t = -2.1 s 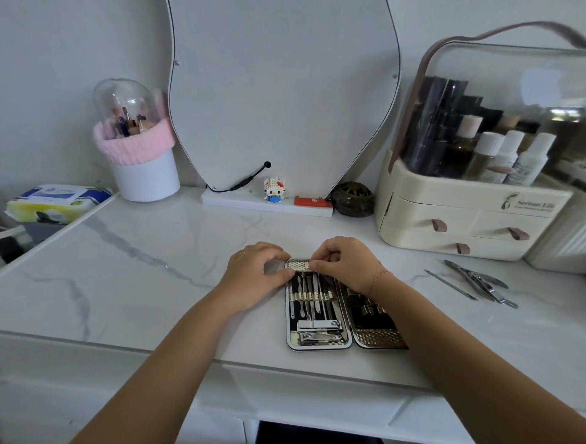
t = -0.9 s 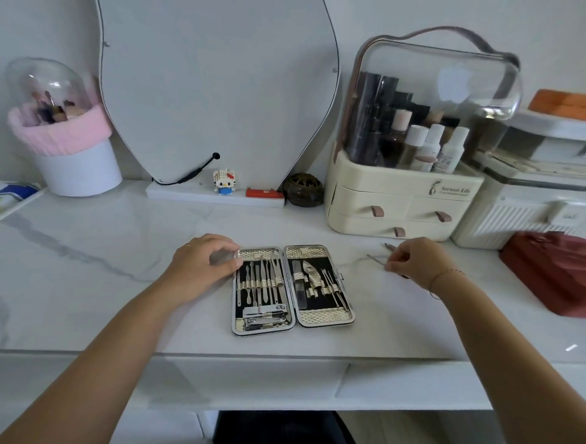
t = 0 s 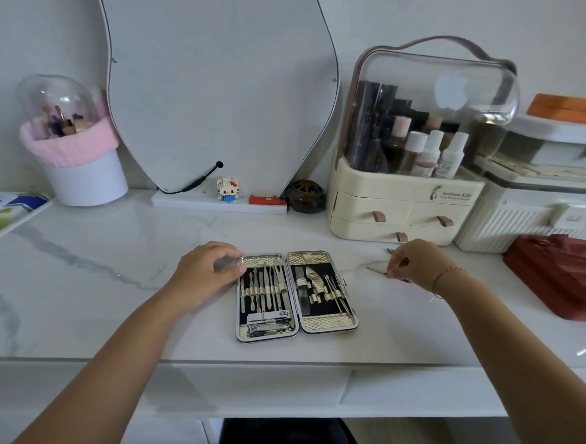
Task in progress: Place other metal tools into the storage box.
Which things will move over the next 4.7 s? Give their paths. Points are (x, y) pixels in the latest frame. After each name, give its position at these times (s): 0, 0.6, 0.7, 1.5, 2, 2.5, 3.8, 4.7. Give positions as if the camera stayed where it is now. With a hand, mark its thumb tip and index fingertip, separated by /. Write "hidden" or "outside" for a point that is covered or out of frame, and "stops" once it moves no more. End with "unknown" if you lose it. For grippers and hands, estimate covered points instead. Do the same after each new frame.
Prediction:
slim flat metal tweezers: (386, 274) (385, 280) (387, 289) (387, 340) (386, 340) (352, 306) (250, 270) (245, 291)
left hand: (245, 264)/(246, 254) (245, 263)/(246, 254) (245, 263)/(246, 254) (245, 263)/(247, 256) (244, 262)/(244, 254) (262, 242)/(265, 244) (241, 260)/(244, 249) (241, 261)/(245, 252)
right hand: (390, 271)/(391, 275) (389, 275)/(385, 279) (390, 285)/(385, 287) (404, 337)/(415, 366) (366, 343)/(374, 381) (335, 337)/(329, 362) (247, 244)/(248, 244) (254, 263)/(237, 265)

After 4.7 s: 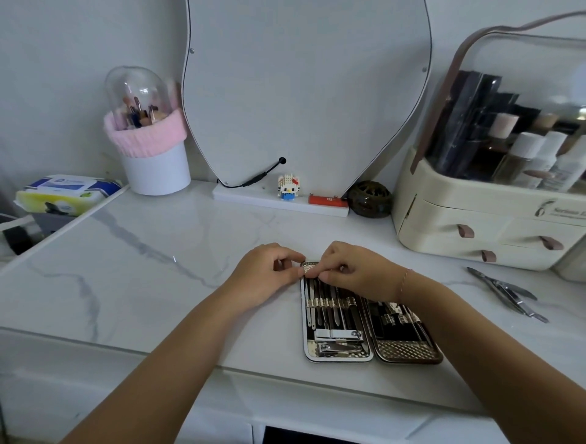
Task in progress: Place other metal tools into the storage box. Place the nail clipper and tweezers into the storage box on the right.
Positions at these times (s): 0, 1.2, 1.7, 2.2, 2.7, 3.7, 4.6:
large silver nail clipper: (507, 293) (505, 293) (500, 273) (377, 275) (386, 278) (388, 261) (387, 268)
left hand: (305, 267)/(308, 257) (310, 277)/(313, 262) (311, 272)/(314, 256) (377, 263)/(382, 253) (372, 256)/(380, 260) (364, 265)/(375, 275) (351, 258)/(358, 260)
right hand: (319, 272)/(301, 271) (503, 294)/(506, 293) (495, 275)/(497, 271) (375, 266)/(372, 276) (389, 252)/(389, 255) (401, 247)/(399, 257) (422, 254)/(419, 262)

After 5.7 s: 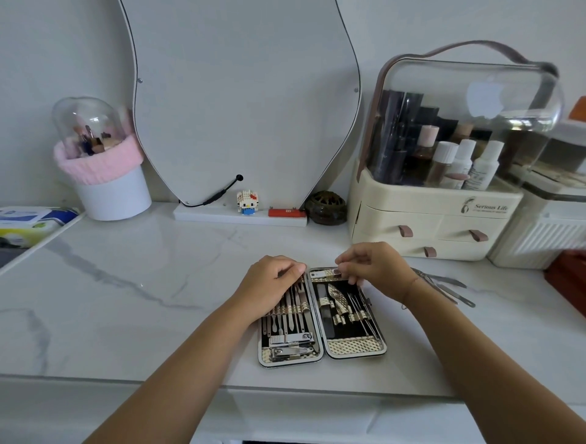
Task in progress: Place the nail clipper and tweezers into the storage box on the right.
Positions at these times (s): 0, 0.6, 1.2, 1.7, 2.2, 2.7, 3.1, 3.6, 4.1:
small silver nail clipper: (461, 298) (464, 299) (466, 300) (470, 285) (298, 275) (296, 274) stops
left hand: (303, 263)/(309, 267) (300, 261)/(310, 266) (302, 261)/(310, 266) (289, 256)/(290, 256) (262, 266)/(268, 269) (262, 263)/(266, 270) (263, 263)/(267, 270) (263, 273)/(269, 268) (263, 272)/(269, 267)
right hand: (339, 267)/(338, 265) (386, 259)/(385, 258) (461, 298)/(465, 297) (475, 286)/(474, 289) (311, 271)/(310, 269) (313, 273)/(313, 272) (311, 275)/(308, 274) (308, 275)/(301, 271) (311, 276)/(310, 273)

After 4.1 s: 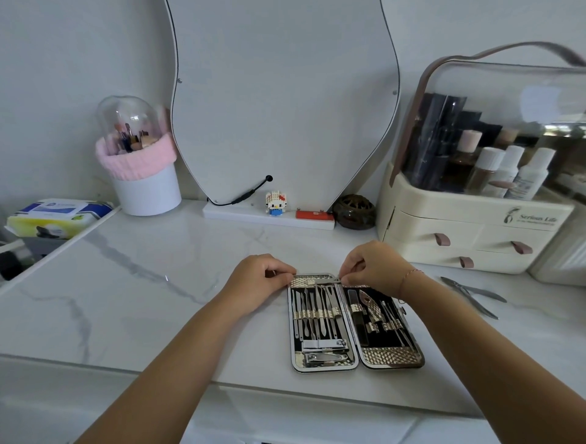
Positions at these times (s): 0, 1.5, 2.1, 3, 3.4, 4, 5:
small silver nail clipper: (324, 280) (308, 281) (313, 280) hidden hidden hidden hidden
metal cuticle nipper: (462, 288) (462, 288) (462, 288) (394, 283) (370, 272) (384, 282) (373, 295)
left hand: (292, 274)/(299, 270) (293, 274)/(298, 270) (297, 278)/(299, 271) (372, 271)/(377, 279) (377, 275)/(377, 272) (378, 302)/(368, 288) (380, 291)/(376, 288)
right hand: (341, 281)/(340, 278) (322, 279)/(322, 279) (352, 267)/(352, 265) (432, 294)/(435, 297) (393, 255)/(388, 264) (404, 254)/(404, 266) (389, 265)/(389, 277)

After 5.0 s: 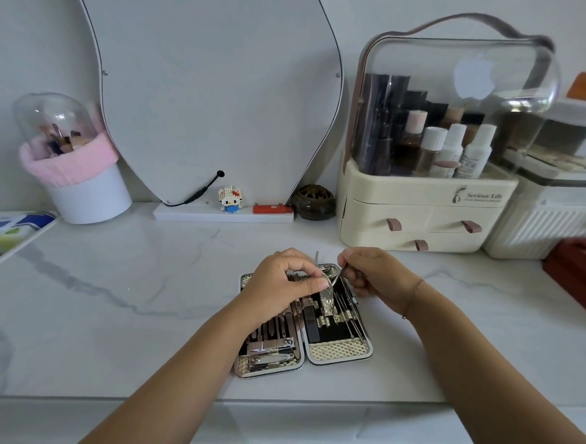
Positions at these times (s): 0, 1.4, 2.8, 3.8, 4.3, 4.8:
metal cuticle nipper: (329, 287) (325, 291) (324, 300) (323, 301) (316, 297) (316, 297)
left hand: (329, 283)/(325, 281) (327, 280)/(323, 280) (333, 287)/(325, 285) (328, 287)/(310, 265) (280, 260)/(270, 253) (267, 294)/(259, 267)
right hand: (342, 255)/(340, 267) (332, 271)/(332, 270) (331, 273)/(334, 276) (333, 272)/(333, 276) (347, 268)/(345, 274) (352, 299)/(348, 288)

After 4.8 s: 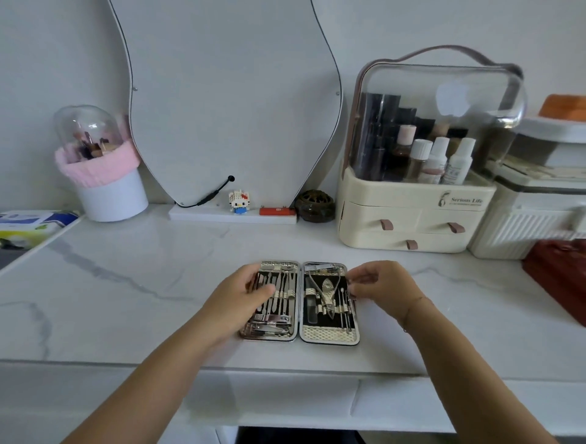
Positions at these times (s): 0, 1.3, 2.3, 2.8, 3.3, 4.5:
open manicure set case: (300, 303) (283, 293) stops
thin metal pick: (352, 304) (352, 278) (299, 267) (298, 277) (301, 285) (301, 290)
left hand: (273, 282)/(266, 260) (246, 261)/(247, 250) stops
right hand: (349, 289)/(345, 279) (338, 266)/(334, 270) (292, 256)/(288, 246) (292, 257)/(292, 254) (291, 270)/(292, 263) (292, 268)/(290, 267)

